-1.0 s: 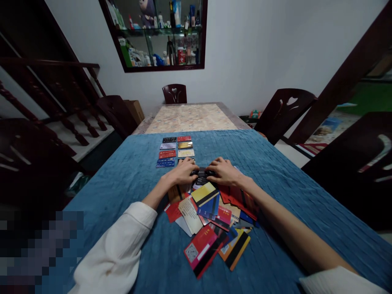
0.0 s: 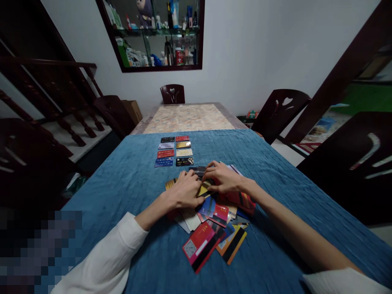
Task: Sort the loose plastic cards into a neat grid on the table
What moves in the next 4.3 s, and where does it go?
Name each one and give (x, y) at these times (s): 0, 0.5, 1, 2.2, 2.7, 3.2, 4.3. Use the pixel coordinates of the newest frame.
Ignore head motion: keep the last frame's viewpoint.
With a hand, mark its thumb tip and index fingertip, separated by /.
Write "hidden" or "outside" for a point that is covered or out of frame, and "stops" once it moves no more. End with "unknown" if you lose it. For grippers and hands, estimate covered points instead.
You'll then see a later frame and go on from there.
yellow card with black stripe: (205, 189) (204, 186) (205, 182) (203, 170) (203, 171) (201, 171) (202, 167)
left hand: (205, 198)/(201, 192) (201, 197)/(201, 186) (201, 192)/(201, 184) (192, 172)/(197, 173) (192, 173)/(198, 172) (189, 171)/(195, 170) (191, 169)/(198, 164)
right hand: (209, 190)/(201, 185) (208, 196)/(202, 186) (211, 187)/(205, 180) (214, 173)/(211, 175) (213, 173)/(207, 172) (210, 172)/(202, 166) (211, 169)/(204, 164)

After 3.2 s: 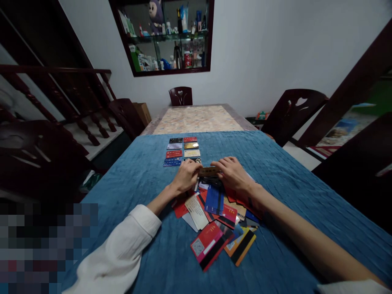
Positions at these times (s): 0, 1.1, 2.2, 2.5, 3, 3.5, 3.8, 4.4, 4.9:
yellow card with black stripe: (209, 171) (210, 167) (214, 146) (212, 138) (208, 135) (205, 137) (205, 137) (206, 137) (208, 136)
left hand: (197, 170)/(203, 169) (200, 169)/(206, 164) (208, 151)/(210, 143) (206, 145)/(207, 139) (204, 141)/(203, 139) (200, 141)/(200, 140) (200, 141)/(202, 139) (201, 140)/(204, 141) (203, 144)/(207, 142)
right hand: (218, 172)/(210, 166) (219, 169)/(212, 164) (220, 152)/(217, 143) (218, 144)/(214, 136) (214, 140)/(210, 135) (211, 139)/(208, 137) (210, 140)/(208, 138) (210, 139)/(208, 137) (215, 139)/(212, 141)

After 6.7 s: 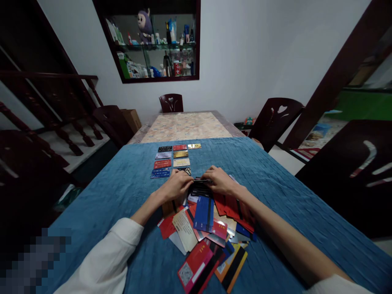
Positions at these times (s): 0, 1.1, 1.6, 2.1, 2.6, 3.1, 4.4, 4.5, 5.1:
black card with white text: (199, 180) (198, 177) (196, 172) (198, 177) (197, 180) (196, 176) stops
left hand: (192, 183)/(194, 185) (189, 178)/(193, 177) (188, 179)/(192, 178) (186, 180)/(194, 173) (191, 180)/(195, 180) (187, 175)/(190, 174) (184, 176)/(191, 168) (185, 177)/(191, 167) (186, 180)/(193, 167)
right hand: (206, 184)/(200, 183) (206, 180)/(204, 182) (204, 172)/(202, 172) (201, 173)/(198, 172) (198, 177)/(195, 177) (202, 178)/(197, 170) (203, 176)/(200, 169) (204, 176)/(201, 169) (203, 179)/(201, 171)

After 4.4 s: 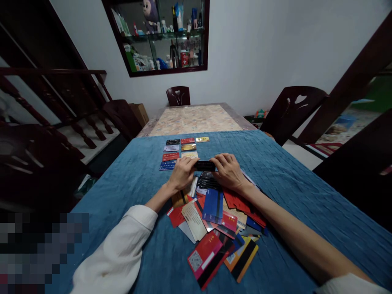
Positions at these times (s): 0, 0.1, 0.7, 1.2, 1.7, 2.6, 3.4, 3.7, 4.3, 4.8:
black card with white text: (205, 166) (205, 165) (204, 167) (197, 160) (183, 147) (173, 141) stops
left hand: (193, 168)/(200, 160) (193, 169)/(200, 159) (195, 172)/(201, 159) (189, 166)/(194, 154) (175, 154)/(181, 142) (167, 145)/(171, 141) (167, 146)/(171, 144) (167, 145)/(171, 144) (169, 145)/(172, 145) (176, 158)/(179, 160)
right hand: (212, 168)/(209, 161) (213, 168)/(210, 161) (212, 172)/(209, 163) (205, 166)/(201, 154) (191, 153)/(187, 143) (179, 144)/(177, 140) (180, 144)/(178, 142) (180, 143)/(178, 142) (184, 144)/(183, 145) (189, 152)/(189, 154)

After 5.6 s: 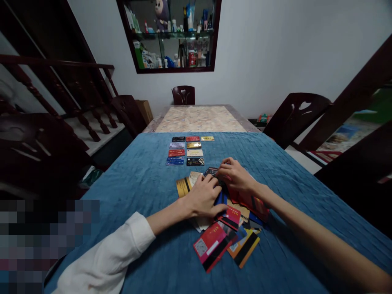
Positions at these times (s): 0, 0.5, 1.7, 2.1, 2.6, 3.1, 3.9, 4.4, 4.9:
blue card with black stripe: (221, 198) (214, 193) (209, 193) (209, 188) (206, 185) (206, 183) (203, 178) (202, 176) (201, 175)
left hand: (228, 209)/(219, 195) (215, 208)/(217, 195) (203, 203)/(198, 199) (199, 194)/(199, 197) (194, 184)/(199, 187) (195, 182)/(202, 184) (192, 177)/(199, 177) (192, 176)/(199, 175) (191, 175)/(196, 172)
right hand: (218, 177)/(215, 178) (223, 190)/(211, 190) (218, 196)/(218, 198) (219, 189)/(217, 190) (219, 181)/(213, 180) (220, 180)/(212, 179) (214, 179)/(208, 174) (213, 177)/(207, 173) (210, 176)/(207, 172)

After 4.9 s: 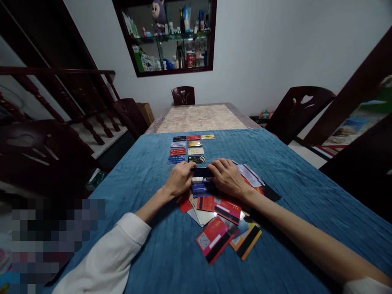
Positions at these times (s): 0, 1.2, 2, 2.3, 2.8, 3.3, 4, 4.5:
blue card with black stripe: (202, 172) (187, 157) (175, 159) stops
left hand: (192, 172)/(197, 170) (178, 164)/(183, 152) (169, 165)/(173, 159) (170, 165)/(174, 161) (170, 165)/(173, 162) (169, 164)/(173, 163) (184, 185)/(186, 178) (181, 195)/(184, 183)
right hand: (211, 173)/(207, 169) (194, 163)/(191, 152) (183, 163)/(182, 158) (183, 164)/(183, 160) (184, 163)/(184, 160) (183, 163)/(184, 161) (191, 170)/(188, 169) (189, 178)/(186, 177)

